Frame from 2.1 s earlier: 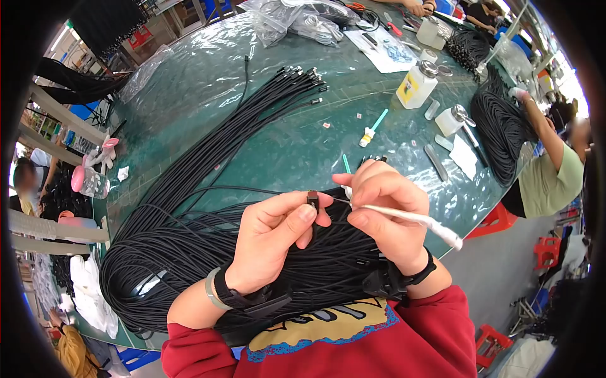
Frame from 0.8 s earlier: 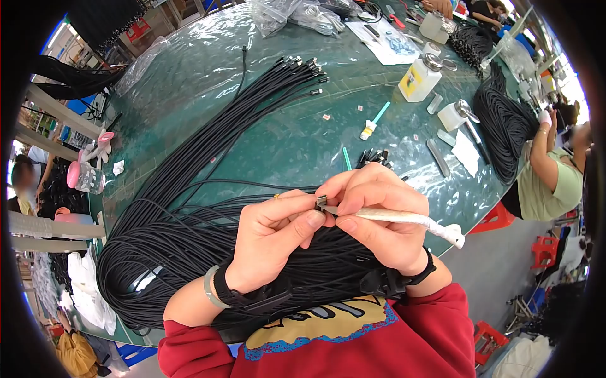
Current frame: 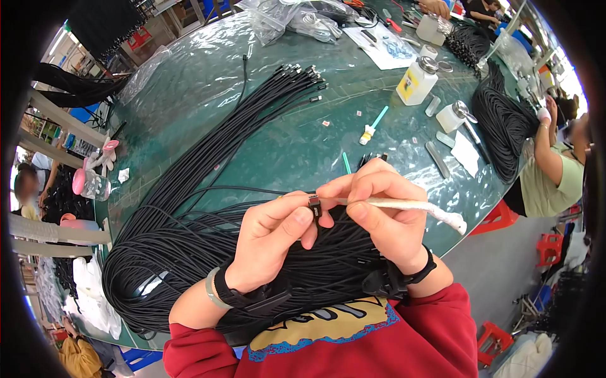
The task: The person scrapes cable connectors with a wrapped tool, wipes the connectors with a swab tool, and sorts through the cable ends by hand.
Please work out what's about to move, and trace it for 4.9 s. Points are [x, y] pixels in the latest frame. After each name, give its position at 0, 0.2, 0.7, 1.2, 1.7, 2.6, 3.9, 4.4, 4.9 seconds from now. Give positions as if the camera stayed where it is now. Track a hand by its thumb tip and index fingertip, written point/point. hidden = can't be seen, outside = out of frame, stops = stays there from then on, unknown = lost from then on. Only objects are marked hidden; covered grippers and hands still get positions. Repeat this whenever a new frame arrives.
white wrapped scraping tool: [404, 205] [403, 208] [387, 232] [383, 238] [383, 237] [408, 146] [427, 163] stops
green-handled swab tool: [347, 167] [347, 167] [347, 167] [347, 167] [347, 167] [347, 167] [368, 157] [370, 159] [379, 149]
left hand: [314, 216]/[327, 200] [314, 221]/[320, 207] [313, 223]/[306, 212] [313, 226]/[306, 212] [312, 226]/[305, 212] [322, 213]/[333, 208] [328, 221]/[332, 213] [331, 217]/[334, 216] [332, 214]/[337, 208]
right hand: [352, 211]/[352, 200] [356, 213]/[356, 202] [331, 234]/[338, 224] [325, 233]/[332, 225] [327, 231]/[334, 225] [406, 181]/[415, 181] [331, 196]/[336, 182] [337, 196]/[344, 179] [342, 184]/[348, 169]

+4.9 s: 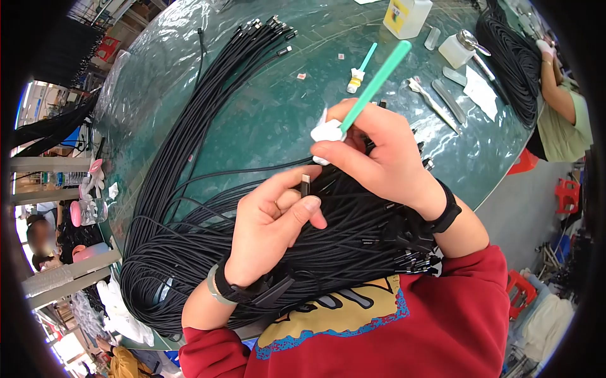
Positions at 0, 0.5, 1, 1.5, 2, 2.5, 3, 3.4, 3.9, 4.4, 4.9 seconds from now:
green-handled swab tool: [365, 99] [351, 124] [449, 66] [413, 79] [412, 85] [412, 76] [382, 93] stops
handful of black cables: hidden hidden hidden [194, 102] [227, 69] [221, 64] [135, 85] [132, 109] [297, 128] [314, 207] [303, 164]
left hand: [314, 200]/[321, 189] [300, 189]/[322, 182] [337, 222]/[349, 184] [199, 152]/[189, 139] [204, 121]/[200, 110] [192, 107]/[190, 100] [137, 105]/[145, 124] [163, 202]/[178, 215] [304, 232]/[320, 234] [339, 198]/[355, 218] [336, 203]/[356, 214]
right hand: [317, 160]/[323, 137] [315, 171]/[323, 148] [393, 99]/[396, 73] [395, 110]/[395, 99] [408, 124]/[408, 114] [418, 114]/[415, 116] [409, 104]/[423, 101] [369, 258]/[301, 165] unknown

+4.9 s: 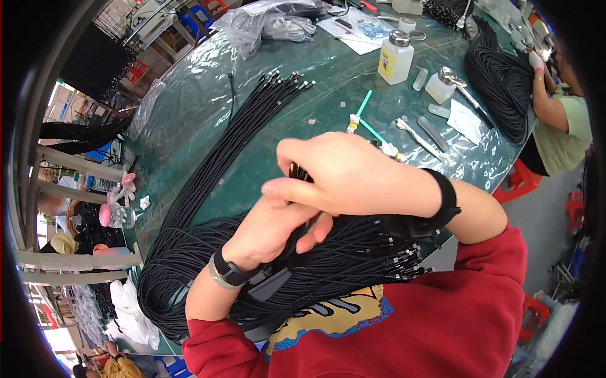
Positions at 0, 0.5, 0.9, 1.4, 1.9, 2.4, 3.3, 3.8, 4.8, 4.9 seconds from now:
handful of black cables: [301, 175] [300, 214] [264, 186] [221, 181] [228, 191] [230, 193] [233, 190] [233, 191] [225, 194] [225, 196]
left hand: [320, 197]/[336, 209] [316, 237]/[335, 239] [290, 185]/[320, 180] [231, 170]/[255, 152] [272, 192]/[265, 170] [268, 189]/[269, 172] [268, 183]/[273, 166] [267, 187]/[271, 164] [258, 184]/[262, 171] [253, 184]/[269, 173]
right hand: [275, 165]/[301, 168] [257, 176]/[285, 208] [287, 128]/[302, 137] [279, 183]/[278, 193] [274, 212]/[277, 215] [280, 219]/[297, 207] [277, 198]/[275, 206] [279, 221]/[308, 202] [277, 211]/[294, 206] [276, 216]/[290, 209]

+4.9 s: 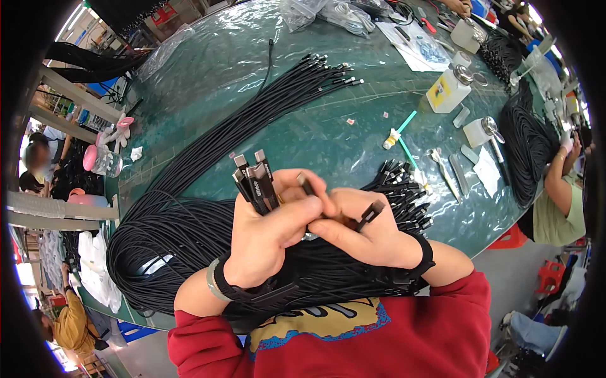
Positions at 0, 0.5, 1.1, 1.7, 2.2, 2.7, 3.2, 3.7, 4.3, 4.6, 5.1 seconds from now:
handful of black cables: [259, 189] [286, 195] [261, 182] [266, 187] [258, 176] [278, 185] [271, 185] [266, 181] [371, 192] [368, 194] [380, 183]
left hand: [308, 188]/[322, 177] [318, 179]/[344, 168] [319, 196]/[315, 164] [322, 194]/[326, 169] [285, 156]/[327, 166] [307, 171]/[339, 162] [325, 199]/[323, 193] [321, 194]/[322, 182] [319, 194]/[318, 181] [318, 189]/[321, 176] [297, 163]/[317, 150]
right hand: [314, 227]/[333, 224] [320, 206]/[322, 205] [315, 227]/[320, 227] [313, 230]/[345, 222] [315, 211]/[326, 208] [321, 202]/[321, 199] [319, 212]/[319, 215] [319, 217]/[321, 215] [314, 221]/[335, 218] [311, 216]/[326, 215] [322, 196]/[324, 199]

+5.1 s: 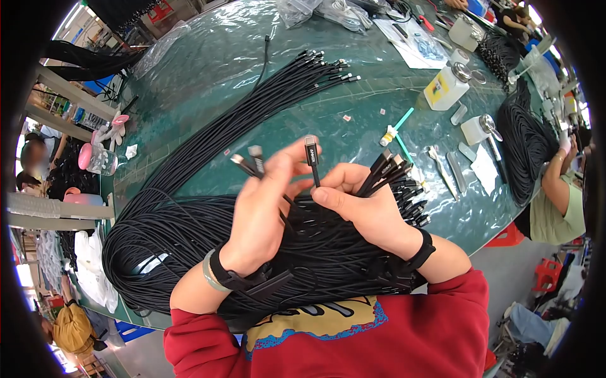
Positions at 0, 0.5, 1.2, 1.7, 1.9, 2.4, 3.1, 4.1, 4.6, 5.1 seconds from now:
handful of black cables: [378, 180] [376, 194] [369, 187] [364, 186] [369, 187] [368, 207] [375, 184] [371, 190] [363, 205] [373, 195]
left hand: [293, 159]/[313, 146] [310, 184]/[306, 151] [312, 192]/[312, 161] [317, 198]/[308, 172] [315, 192]/[307, 173] [276, 163]/[316, 174] [296, 166]/[312, 154] [318, 189]/[319, 172] [318, 176]/[337, 168] [315, 186]/[312, 161]
right hand: [319, 193]/[320, 197] [310, 220]/[318, 223] [308, 224]/[330, 219] [308, 224]/[315, 223] [310, 223]/[320, 218] [307, 226]/[308, 216] [319, 195]/[310, 198] [309, 226]/[327, 217] [302, 219]/[311, 223] [310, 211]/[310, 213]

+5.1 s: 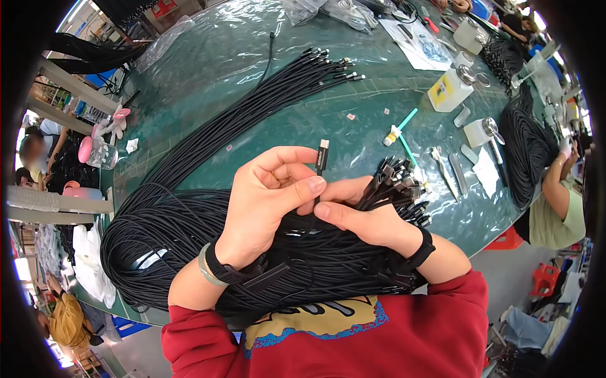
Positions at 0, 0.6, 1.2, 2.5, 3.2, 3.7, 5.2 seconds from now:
green-handled swab tool: [410, 155] [410, 155] [410, 155] [410, 155] [419, 165] [422, 164] [423, 182]
handful of black cables: [379, 194] [370, 185] [366, 194] [360, 217] [342, 222] [343, 216] [327, 214]
left hand: [321, 183]/[319, 158] [321, 189]/[314, 168] [310, 180]/[312, 163] [380, 226]/[385, 230] [367, 230]/[375, 222] [366, 221]/[371, 223] [366, 226]/[363, 211]
right hand: [314, 209]/[314, 211] [313, 221]/[309, 205] [307, 230]/[316, 221] [444, 186]/[446, 183] [388, 220]/[396, 205] [384, 202]/[396, 197] [382, 207]/[392, 200]

